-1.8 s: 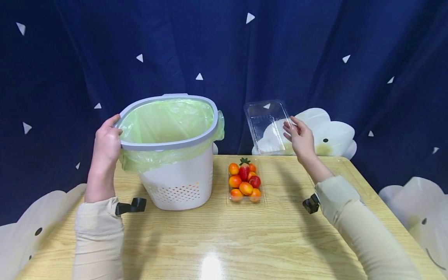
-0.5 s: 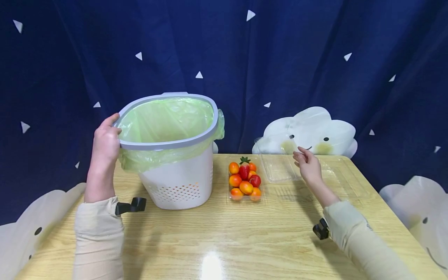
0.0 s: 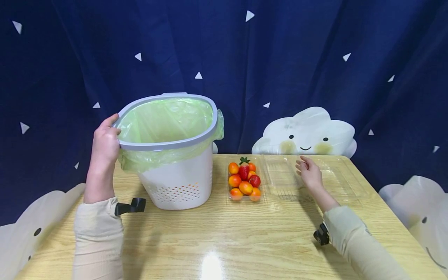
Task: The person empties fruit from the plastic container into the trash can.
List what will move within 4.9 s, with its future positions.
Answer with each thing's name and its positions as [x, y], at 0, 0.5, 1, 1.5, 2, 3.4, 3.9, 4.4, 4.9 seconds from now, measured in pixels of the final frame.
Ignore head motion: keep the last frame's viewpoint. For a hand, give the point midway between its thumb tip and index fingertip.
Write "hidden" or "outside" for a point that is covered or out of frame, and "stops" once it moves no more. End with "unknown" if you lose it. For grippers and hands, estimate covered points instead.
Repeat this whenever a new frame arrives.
right hand: [304, 159] [306, 165] [307, 167] [309, 167] [311, 169] [286, 159] [272, 159] [264, 164] [263, 165]

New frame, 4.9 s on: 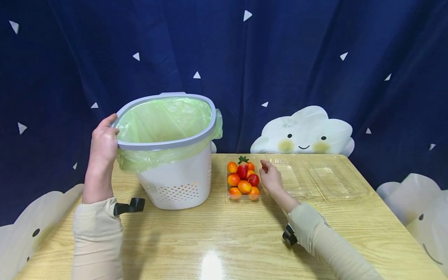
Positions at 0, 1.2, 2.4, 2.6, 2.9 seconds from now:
clear plastic fruit container: [244, 180] [243, 180] [254, 147] [255, 140] [254, 133]
right hand: [262, 165] [262, 168] [273, 131] [275, 124] [274, 116]

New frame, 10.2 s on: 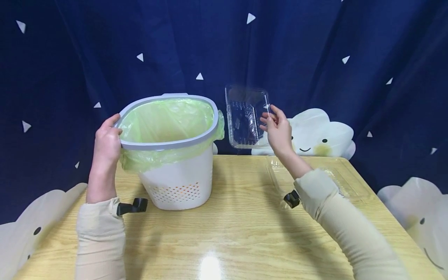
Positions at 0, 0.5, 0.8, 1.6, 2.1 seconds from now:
clear plastic fruit container: [248, 117] [249, 135] [248, 147] [245, 170] [245, 179]
right hand: [271, 111] [271, 130] [270, 142] [265, 159] [264, 166]

